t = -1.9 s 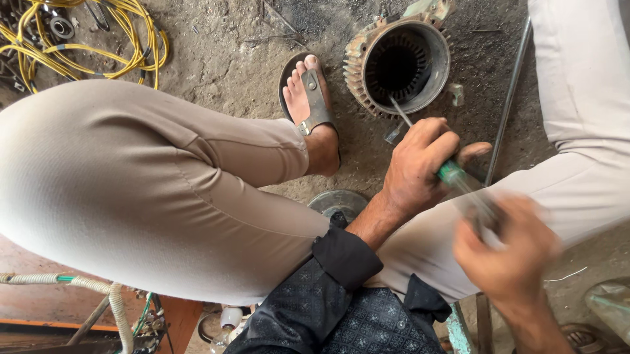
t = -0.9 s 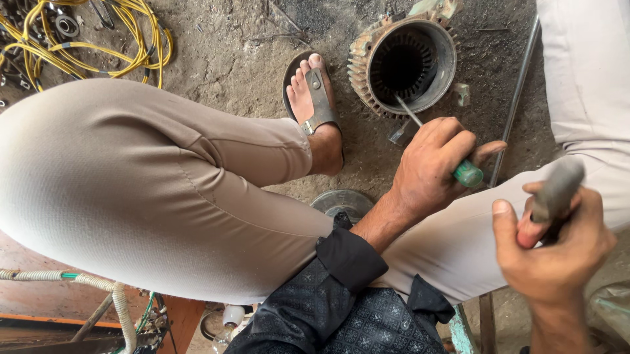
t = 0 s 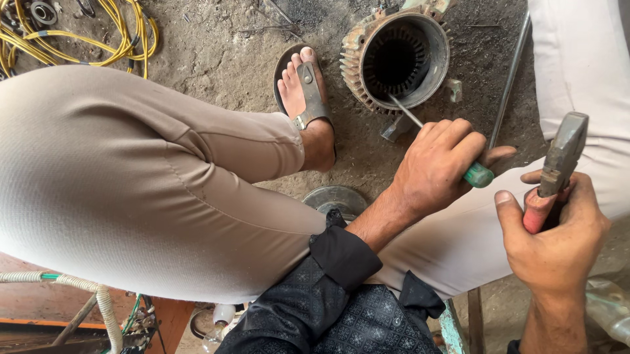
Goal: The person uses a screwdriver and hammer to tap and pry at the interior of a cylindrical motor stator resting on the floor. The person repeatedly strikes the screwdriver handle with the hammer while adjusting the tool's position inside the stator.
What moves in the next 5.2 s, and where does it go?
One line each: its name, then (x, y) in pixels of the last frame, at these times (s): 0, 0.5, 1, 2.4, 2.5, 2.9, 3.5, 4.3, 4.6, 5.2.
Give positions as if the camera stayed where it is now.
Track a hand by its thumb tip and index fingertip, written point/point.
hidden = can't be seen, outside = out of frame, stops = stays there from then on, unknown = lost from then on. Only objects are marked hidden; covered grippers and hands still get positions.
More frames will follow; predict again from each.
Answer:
green-handled screwdriver: (474, 172) (479, 172) (489, 169) (491, 170) (494, 175) (486, 178) (485, 182) (481, 187) (482, 192) (479, 183)
red-handled pliers: (547, 189) (556, 191) (559, 193) (548, 200) (548, 200) (547, 198) (546, 200) (541, 201) (547, 201) (504, 221)
left hand: (505, 163)/(473, 158) (506, 161)/(477, 155) (513, 160)/(487, 153) (514, 152)/(488, 155) (510, 157)/(492, 157) (493, 177)/(492, 167) (490, 181)/(487, 171) (486, 189)/(484, 173) (498, 187)/(487, 176) (471, 187)/(473, 178)
right hand: (503, 192)/(532, 183) (508, 191)/(537, 189) (509, 192)/(539, 186) (499, 200)/(530, 191) (499, 200)/(530, 190) (499, 201)/(530, 190) (499, 200)/(529, 196) (498, 201)/(525, 198) (502, 201)/(529, 198) (461, 220)/(483, 212)

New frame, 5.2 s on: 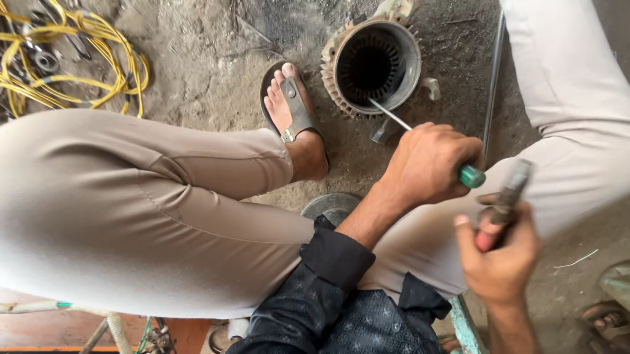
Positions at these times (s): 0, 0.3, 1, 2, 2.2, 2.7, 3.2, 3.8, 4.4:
green-handled screwdriver: (469, 175) (443, 159) hidden (444, 155) (443, 154) (431, 152) (437, 153) (438, 155) (434, 149)
red-handled pliers: (500, 211) (456, 198) hidden (481, 184) (481, 199) (450, 171) (502, 201) (496, 197) (459, 185)
left hand: (462, 180)/(462, 170) (440, 172)/(455, 146) (425, 129)/(448, 103) (463, 127)/(439, 147) (459, 123)/(436, 143) (459, 128)/(434, 140) (459, 128)/(431, 142) (463, 130)/(434, 145) (458, 125)/(431, 140)
right hand: (456, 214)/(478, 204) (433, 207)/(448, 204) (522, 22)/outside (446, 192)/(465, 191) (451, 188)/(465, 202) (441, 183)/(462, 177) (466, 188)/(490, 191) (460, 192)/(485, 202) (446, 189)/(463, 192)

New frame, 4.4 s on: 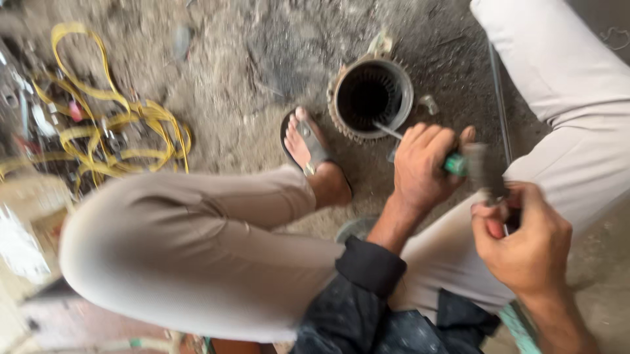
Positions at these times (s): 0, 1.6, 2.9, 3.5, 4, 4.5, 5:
green-handled screwdriver: (453, 163) hidden hidden hidden (441, 165) (434, 168) (430, 166)
red-handled pliers: (490, 195) hidden hidden hidden (520, 193) (559, 190) (487, 192)
left hand: (471, 136)/(448, 155) outside outside (556, 4)/outside (455, 137)/(436, 156) (455, 137)/(434, 159) (453, 137)/(430, 160)
right hand: (478, 201)/(497, 201) outside unknown

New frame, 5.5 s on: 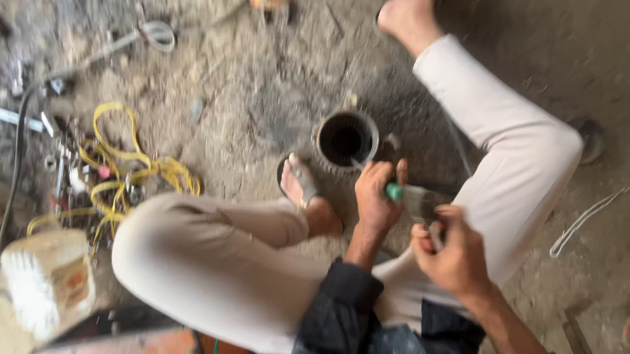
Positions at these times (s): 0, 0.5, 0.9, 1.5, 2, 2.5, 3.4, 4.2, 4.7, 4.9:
green-handled screwdriver: (393, 190) (410, 194) (403, 189) (401, 187) (402, 183) (395, 181) (425, 151) (433, 184) (417, 180) (410, 180)
red-handled pliers: (427, 214) (464, 202) (457, 202) (436, 205) (447, 200) (443, 197) (530, 189) (482, 167) (478, 169) (471, 172)
left hand: (405, 162)/(391, 182) (421, 167)/(409, 182) (413, 164)/(401, 181) (407, 162)/(397, 178) (409, 159)/(397, 176) (401, 156)/(390, 173) (439, 145)/(426, 136) (442, 170)/(422, 174) (423, 162)/(409, 175) (422, 164)/(405, 175)
right hand: (411, 226)/(432, 214) (434, 221)/(456, 213) (431, 220)/(449, 210) (417, 213)/(437, 206) (423, 217)/(442, 207) (421, 216)/(439, 205) (498, 189)/(525, 175) (452, 191)/(468, 157) (452, 195)/(465, 157) (448, 200)/(460, 167)

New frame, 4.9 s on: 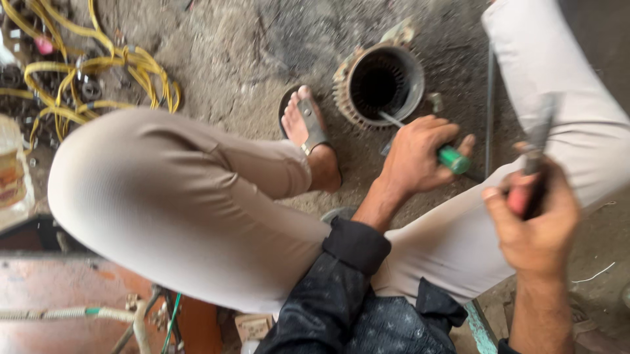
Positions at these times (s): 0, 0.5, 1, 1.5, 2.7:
green-handled screwdriver: (450, 157) (447, 169) (436, 180) (419, 177) (418, 178)
red-handled pliers: (531, 168) (521, 171) (500, 179) (432, 205) (488, 200)
left hand: (473, 144)/(445, 150) (484, 152)/(446, 161) (472, 163)/(439, 169) (446, 162)/(428, 163) (444, 157)/(436, 152)
right hand: (489, 192)/(518, 159) (481, 190)/(511, 155) (470, 196)/(498, 165) (434, 217)/(452, 184) (468, 207)/(498, 178)

